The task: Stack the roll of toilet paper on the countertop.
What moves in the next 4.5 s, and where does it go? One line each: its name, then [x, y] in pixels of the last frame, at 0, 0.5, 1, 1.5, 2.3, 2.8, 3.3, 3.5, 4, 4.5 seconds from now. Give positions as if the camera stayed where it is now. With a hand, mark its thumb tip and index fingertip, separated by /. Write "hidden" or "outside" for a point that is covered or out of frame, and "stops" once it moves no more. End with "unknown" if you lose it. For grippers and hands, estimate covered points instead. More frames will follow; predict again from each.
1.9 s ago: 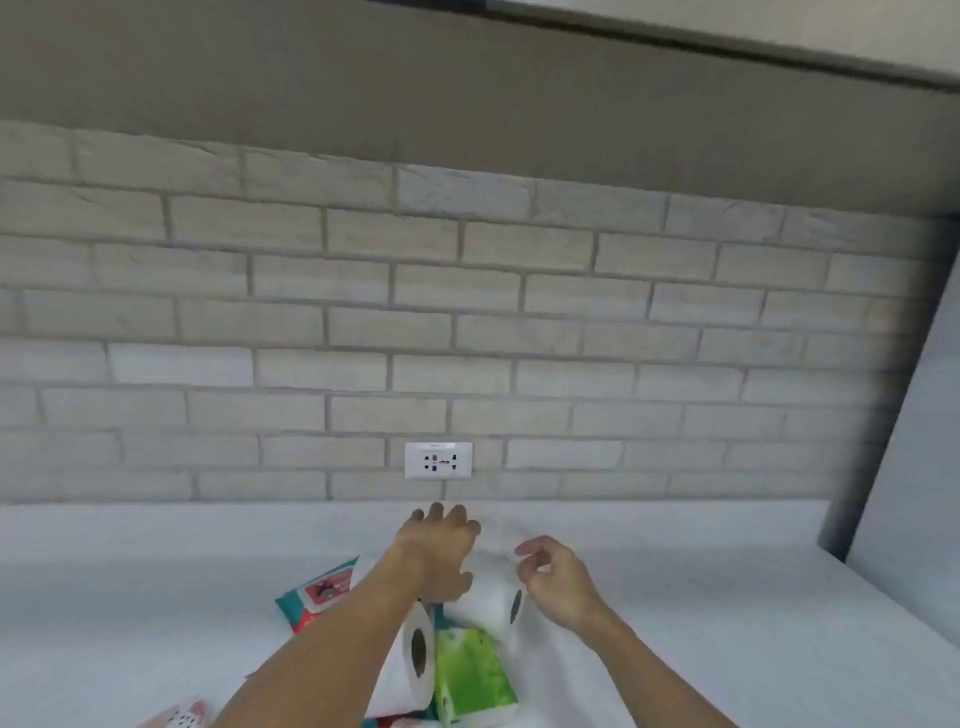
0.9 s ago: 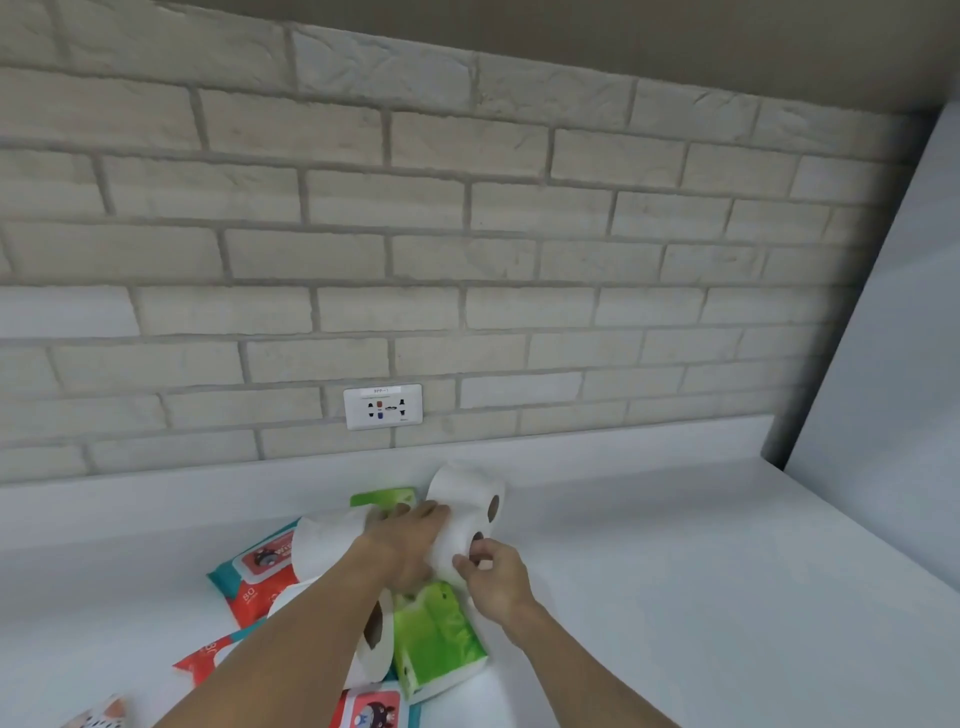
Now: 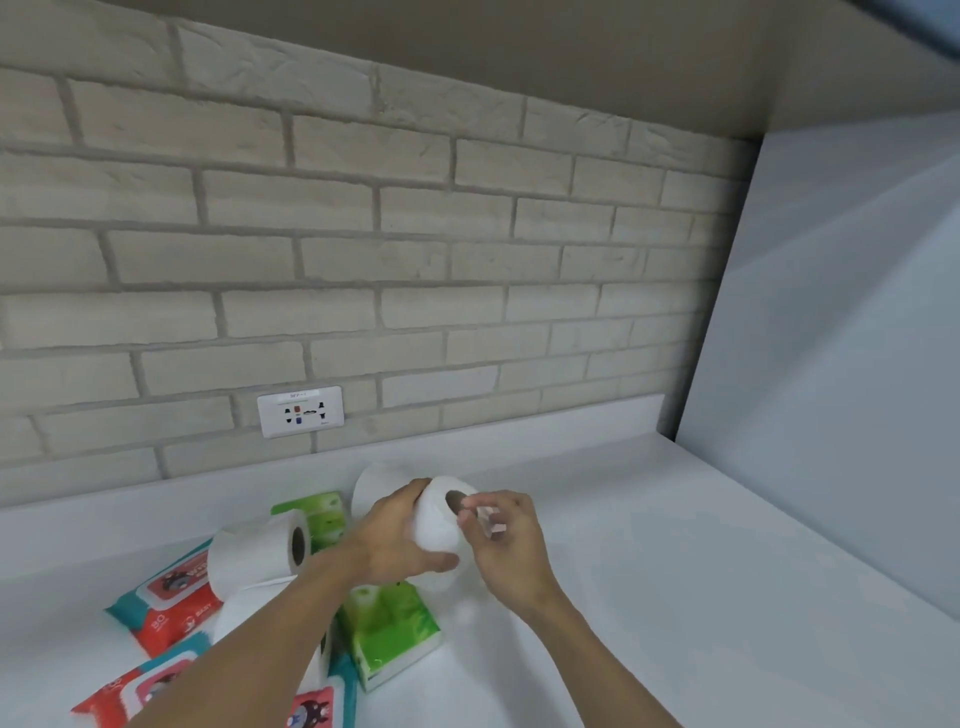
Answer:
white toilet paper roll: [442, 518] [539, 507] [630, 472] [654, 448] [666, 428] [657, 434] [651, 435] [650, 434] [656, 429] [656, 429]
left hand: [463, 561]/[449, 489] [560, 529]/[534, 469] [622, 431]/[620, 444] [644, 417]/[632, 425] [652, 411]/[662, 413] [651, 416]/[660, 409] [648, 414]/[650, 415] [646, 412]/[634, 414] [642, 426]/[629, 412] [578, 469]/[562, 439]
right hand: [461, 514]/[461, 504] [564, 477]/[552, 492] [653, 445]/[645, 452] [688, 419]/[682, 423] [691, 411]/[686, 405] [677, 413]/[675, 408] [672, 410]/[667, 411] [673, 408]/[674, 408] [662, 405]/[654, 396] [599, 441]/[586, 428]

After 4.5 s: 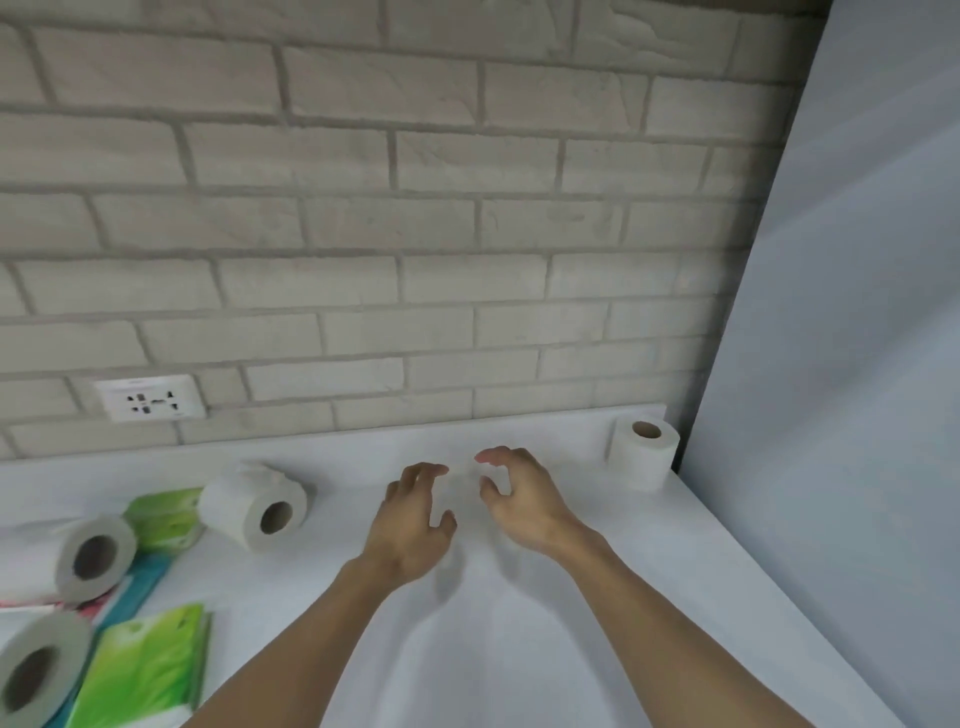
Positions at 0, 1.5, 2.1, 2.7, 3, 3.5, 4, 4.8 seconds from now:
white toilet paper roll: [254, 506] [277, 523] [280, 521] [300, 510] [327, 529] [440, 554] [531, 557] [642, 515]
left hand: [450, 510]/[444, 465] [229, 551]/[260, 467] [242, 537]/[264, 472] [270, 551]/[276, 470] [307, 569]/[301, 497] [428, 593]/[422, 521] [507, 520]/[521, 523] [617, 479]/[644, 490]
right hand: [482, 476]/[475, 454] [223, 558]/[299, 483] [230, 538]/[281, 486] [246, 534]/[305, 468] [316, 512]/[350, 485] [445, 529]/[441, 536] [555, 528]/[539, 531] [690, 490]/[684, 479]

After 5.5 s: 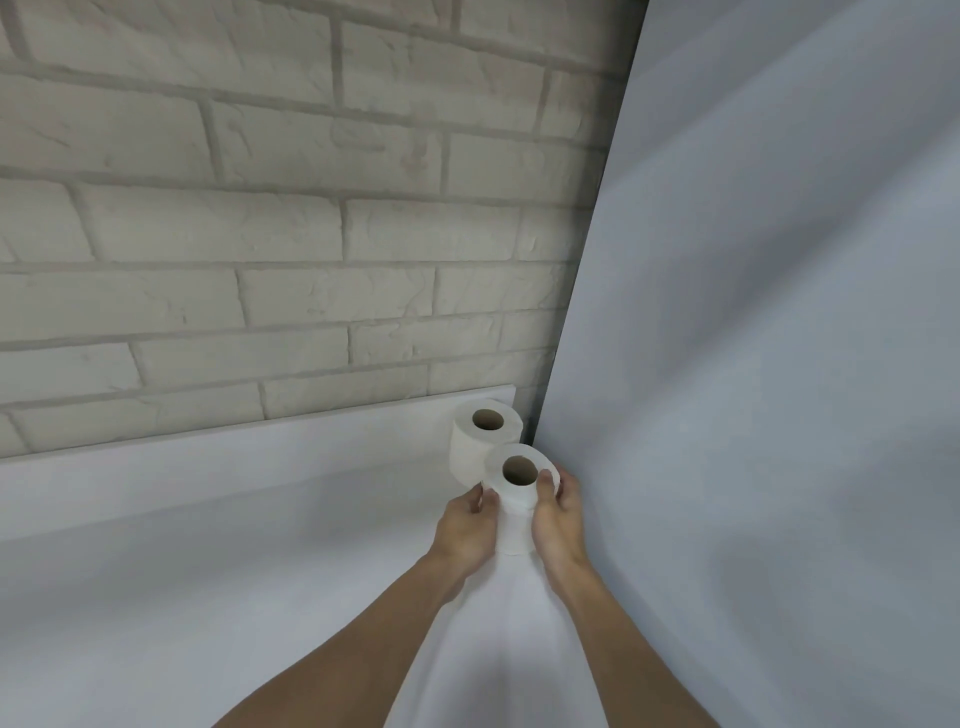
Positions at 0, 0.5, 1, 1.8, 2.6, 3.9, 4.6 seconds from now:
left hand: [495, 487]/[512, 485] [480, 488]/[467, 478] [381, 516]/[376, 479] outside outside outside outside
right hand: [545, 470]/[539, 464] [541, 471]/[550, 456] [432, 483]/[433, 448] outside outside outside outside/[14, 650]

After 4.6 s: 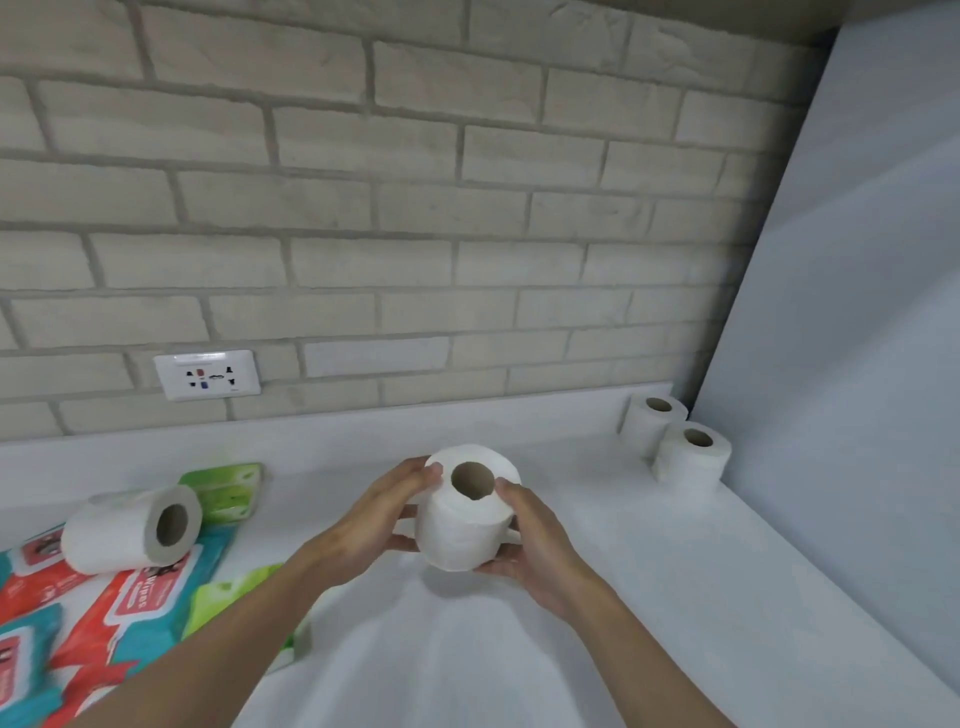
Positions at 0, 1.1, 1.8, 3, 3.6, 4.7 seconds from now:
white toilet paper roll: [465, 507] [674, 403] [674, 378] [665, 386] stops
left hand: [441, 468]/[453, 463] [643, 375]/[669, 383] [681, 391]/[651, 361] [674, 405]/[645, 379] [645, 412]/[621, 389] [356, 525]/[340, 464]
right hand: [495, 481]/[478, 487] [694, 394]/[696, 382] [703, 362]/[693, 356] [705, 364]/[683, 372] [692, 376]/[689, 355] [379, 519]/[377, 472]

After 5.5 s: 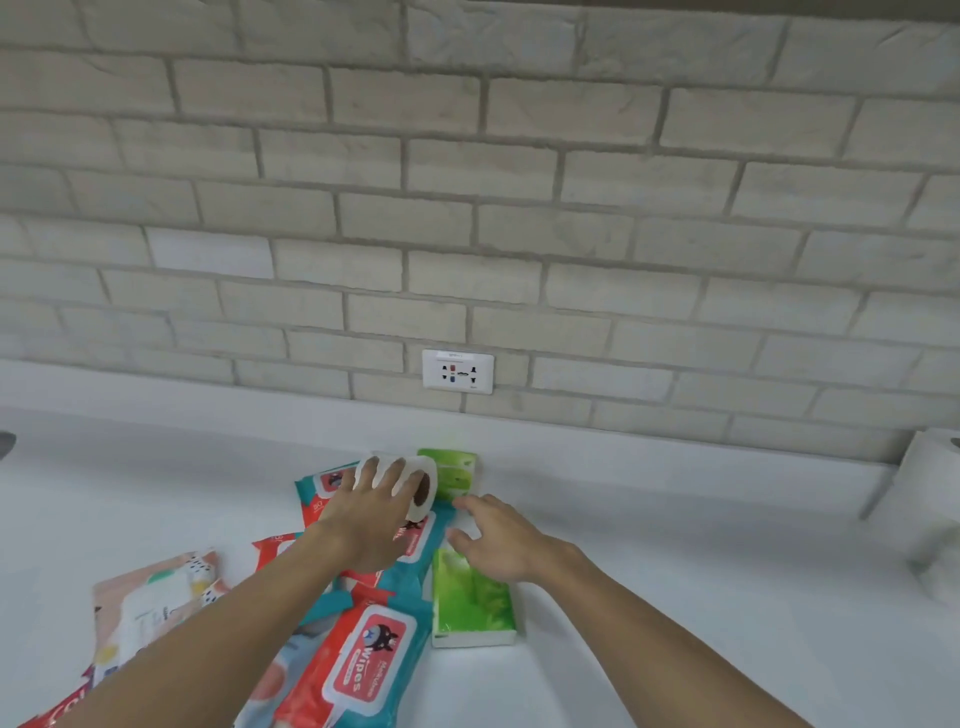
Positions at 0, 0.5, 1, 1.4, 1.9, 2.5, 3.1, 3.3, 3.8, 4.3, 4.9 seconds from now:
white toilet paper roll: [402, 483] [408, 486] [408, 489] [407, 486] [442, 476] [538, 524] [662, 561] [702, 574] [822, 557] outside outside
left hand: [411, 533]/[418, 462] [399, 511]/[414, 442] [409, 510]/[414, 452] [410, 508]/[414, 449] [442, 506]/[444, 441] [543, 557]/[540, 482] [655, 526]/[659, 514] [701, 535]/[705, 526] [814, 514]/[814, 514] outside outside
right hand: [447, 527]/[455, 498] [406, 495]/[413, 487] [400, 491]/[403, 492] [400, 489]/[399, 488] [488, 474]/[486, 469] [568, 503]/[552, 503] [701, 538]/[681, 544] [745, 550]/[726, 557] [880, 550]/[874, 546] outside outside

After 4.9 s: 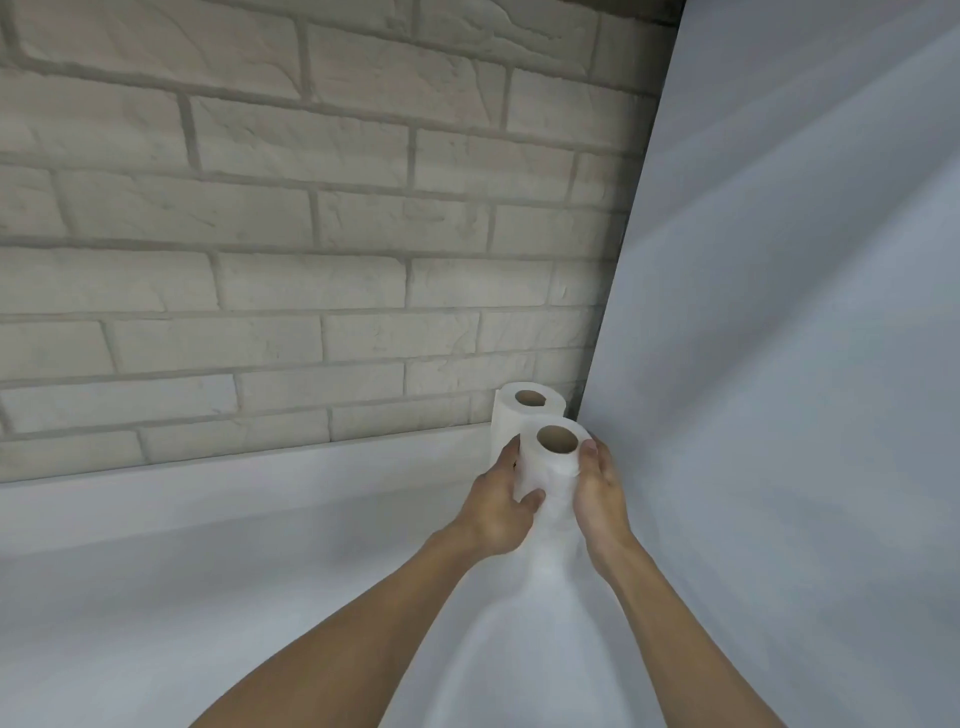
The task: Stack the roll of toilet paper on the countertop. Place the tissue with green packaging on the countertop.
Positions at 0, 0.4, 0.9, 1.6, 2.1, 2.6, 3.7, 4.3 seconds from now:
left hand: [542, 491]/[531, 434] [553, 477]/[535, 429] [550, 480]/[532, 441] [554, 481]/[535, 442] [554, 481]/[530, 443] [523, 485]/[505, 454] outside outside
right hand: [590, 441]/[569, 429] [594, 431]/[576, 425] [593, 438]/[570, 440] [597, 439]/[569, 446] [598, 447]/[569, 449] [621, 454]/[617, 446] outside outside

